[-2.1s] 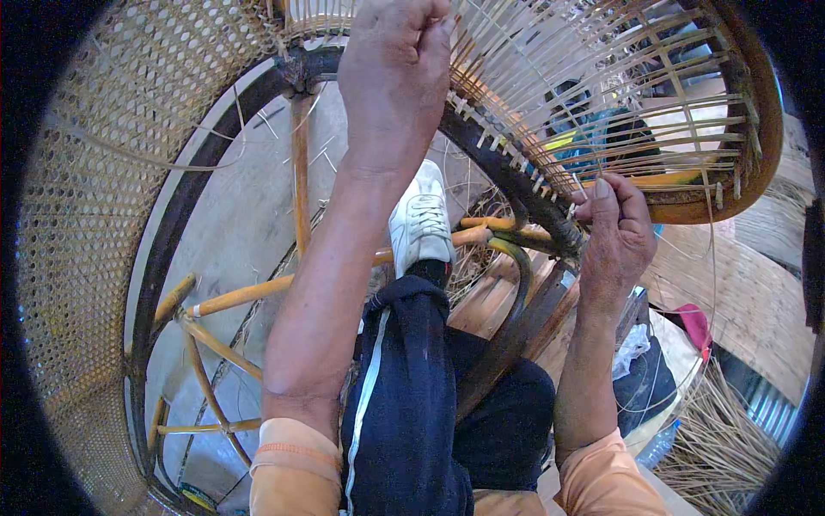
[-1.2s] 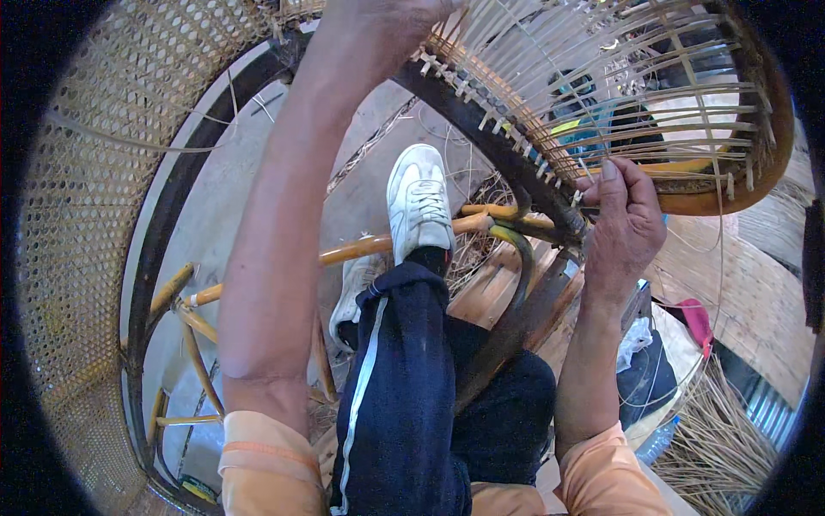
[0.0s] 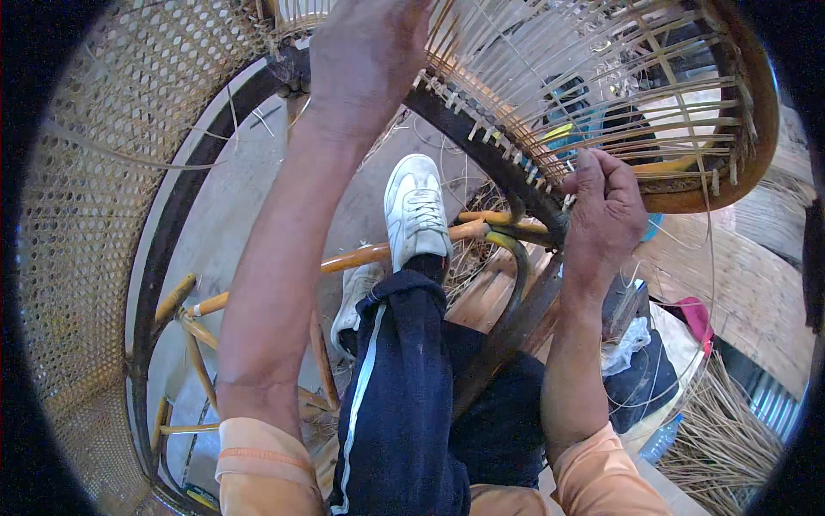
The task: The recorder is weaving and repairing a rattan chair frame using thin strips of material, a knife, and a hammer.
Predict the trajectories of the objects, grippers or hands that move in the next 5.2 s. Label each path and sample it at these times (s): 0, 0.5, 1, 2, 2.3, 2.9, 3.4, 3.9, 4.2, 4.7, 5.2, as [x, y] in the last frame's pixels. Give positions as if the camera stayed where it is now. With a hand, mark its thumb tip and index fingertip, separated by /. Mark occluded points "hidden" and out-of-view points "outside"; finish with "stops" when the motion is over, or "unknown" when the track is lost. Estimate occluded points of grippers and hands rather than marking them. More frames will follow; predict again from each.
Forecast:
thin rattan weaving strip: [503, 71] [502, 70] [361, 67] [399, 38] [366, 51] [314, 73] hidden hidden hidden hidden hidden
left hand: [416, 3]/outside [422, 4]/outside [243, 81]/[230, 81] [377, 37]/outside [380, 52]/[356, 52] [246, 106]/[224, 133] [229, 379]/[232, 370] [310, 448]/[306, 441] [304, 465]/[301, 459] [308, 459]/[306, 452] [311, 454]/[308, 448]
right hand: [585, 154]/[583, 156] [583, 162]/[581, 164] [480, 170]/[480, 150] [602, 278]/[600, 267] [615, 305]/[612, 296] [618, 296]/[619, 287] [559, 406]/[559, 399] [559, 427]/[571, 413] [563, 428]/[581, 414] [530, 443]/[538, 436] [645, 464]/[651, 451]

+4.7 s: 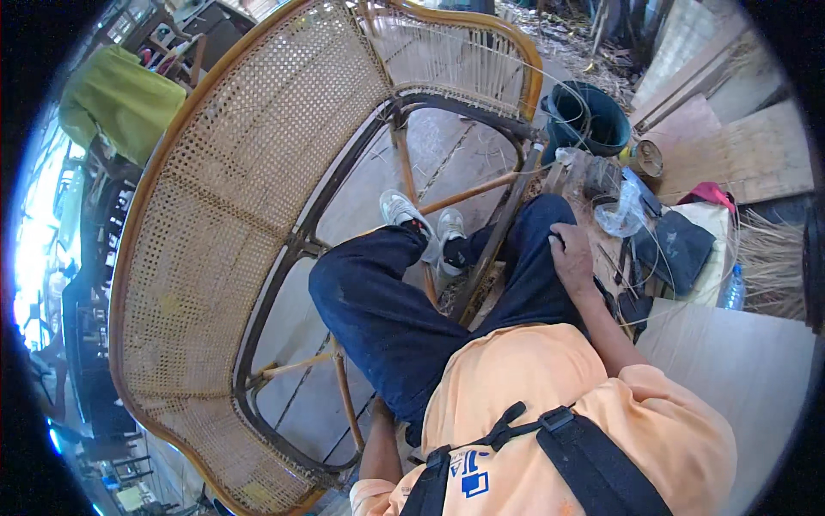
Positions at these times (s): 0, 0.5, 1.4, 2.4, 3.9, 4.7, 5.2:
left hand: [401, 386]/[399, 388] [404, 383]/[402, 385] [405, 389]/[402, 393] [409, 374]/[406, 378] [391, 417]/[395, 419] [384, 343]/[388, 350] [317, 328]/[322, 339]
right hand: [555, 238]/[556, 228] [646, 209]/[644, 199] [706, 221]/[700, 206] [599, 118]/[592, 105] [488, 202]/[492, 199] [499, 232]/[503, 232] [501, 238]/[503, 241]

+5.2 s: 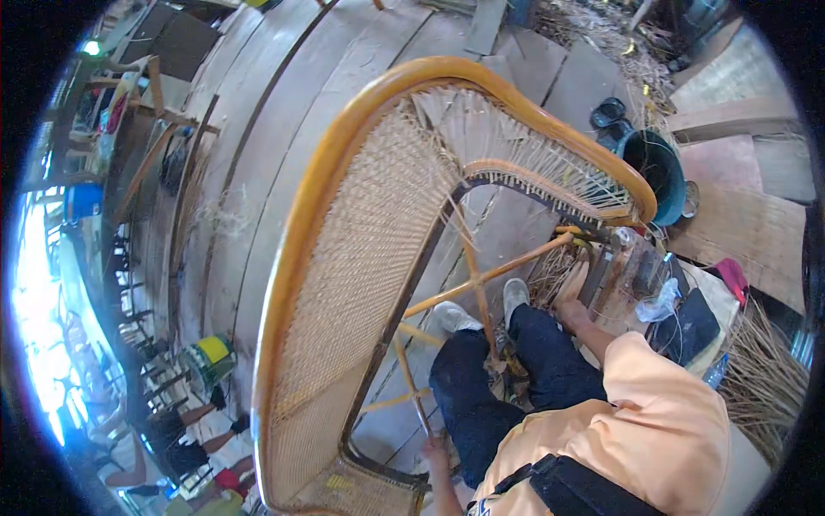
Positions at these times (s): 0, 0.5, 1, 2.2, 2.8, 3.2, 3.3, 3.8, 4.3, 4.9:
left hand: [432, 434]/[432, 432] [277, 389]/[252, 367] [256, 356]/[249, 346] [230, 279]/[257, 299] [239, 272]/[258, 299] [244, 272]/[263, 295] [242, 274]/[261, 293] [232, 274]/[250, 292] [364, 338]/[363, 326] [373, 433]/[379, 441]
right hand: [554, 308]/[555, 308] [560, 322]/[568, 323] [563, 308]/[567, 315] [536, 298]/[543, 302] [534, 289]/[539, 289] [531, 285]/[537, 285] [527, 285]/[534, 285] [485, 293]/[491, 288] [518, 388]/[524, 391] [566, 294]/[571, 294]

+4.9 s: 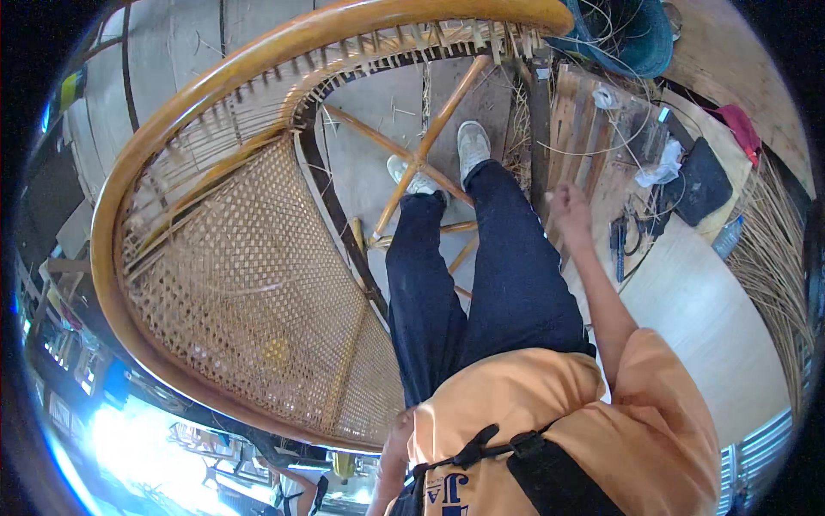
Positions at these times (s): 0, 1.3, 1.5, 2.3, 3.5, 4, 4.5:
thin rattan weaving strip: [264, 286] [264, 286] [293, 97] [386, 149] [330, 50] [346, 49] [328, 49]
left hand: [424, 410]/[432, 406] [330, 122]/[315, 114] [318, 120]/[308, 114] [357, 208]/[356, 190] [342, 80]/[325, 68] [337, 66]/[330, 65] [327, 73]/[315, 68]
right hand: [547, 203]/[553, 195] [458, 131]/[462, 122] [458, 125]/[461, 116] [358, 178]/[341, 171] [406, 71]/[406, 63] [415, 56]/[418, 55] [401, 56]/[402, 53]

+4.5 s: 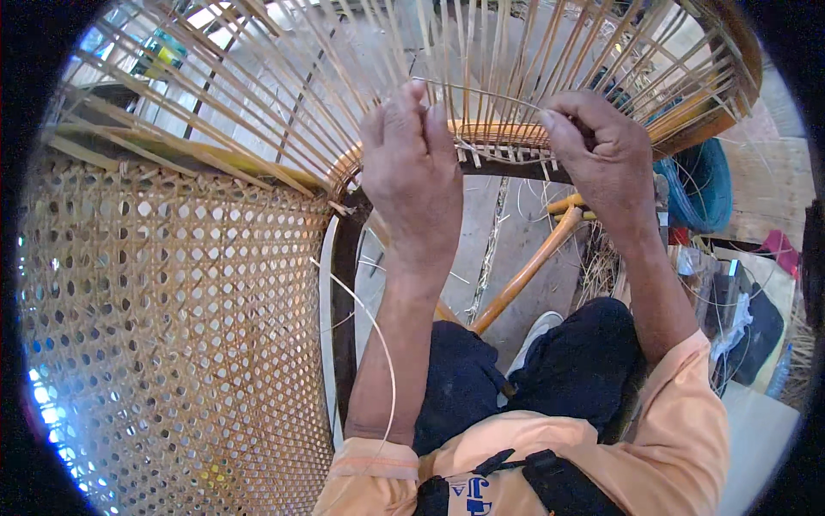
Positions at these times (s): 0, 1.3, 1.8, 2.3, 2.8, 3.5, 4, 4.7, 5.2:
thin rattan weaving strip: [445, 85] [432, 93] [428, 89] [433, 93] [422, 95] [398, 95] [401, 93] [396, 96] [394, 96]
left hand: [435, 108]/[421, 92] [400, 123]/[392, 108] [417, 124]/[408, 101] [421, 114]/[404, 114] [419, 122]/[403, 113] [389, 119]/[374, 108] [384, 114]/[373, 112] [381, 118]/[374, 114] [375, 118]/[358, 117]
right hand: [552, 119]/[553, 118] [539, 113]/[540, 109] [540, 111]/[540, 106] [542, 111]/[541, 108] [531, 111]/[531, 105] [531, 113]/[528, 111] [545, 107]/[543, 106] [533, 104]/[533, 100] [547, 108]/[542, 108]

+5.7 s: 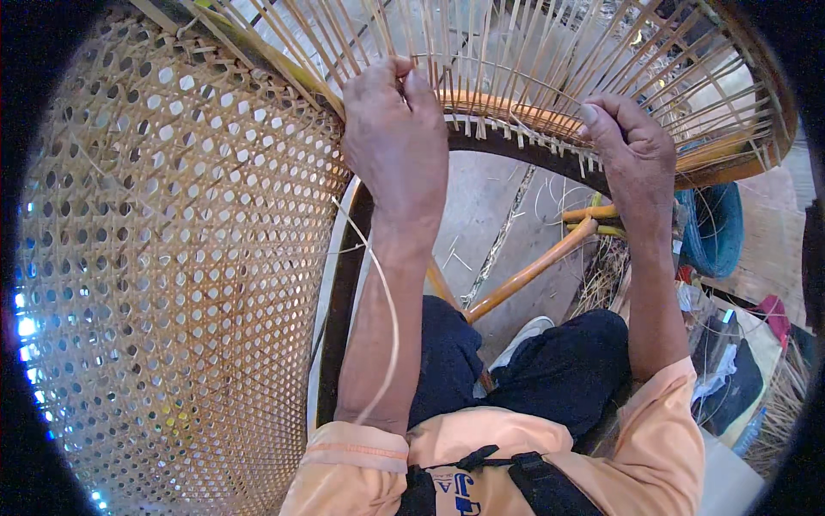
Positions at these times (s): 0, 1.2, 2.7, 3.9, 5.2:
thin rattan weaving strip: [445, 55] [430, 55] [410, 55] [446, 54] [423, 54]
left hand: [420, 74]/[401, 67] [409, 75]/[396, 75] [417, 105]/[388, 88] [396, 101]/[371, 89] [371, 87]/[346, 61]
right hand: [590, 109]/[588, 110] [589, 103]/[586, 102] [558, 89]/[559, 88] [563, 100]/[561, 100] [553, 104]/[557, 107]

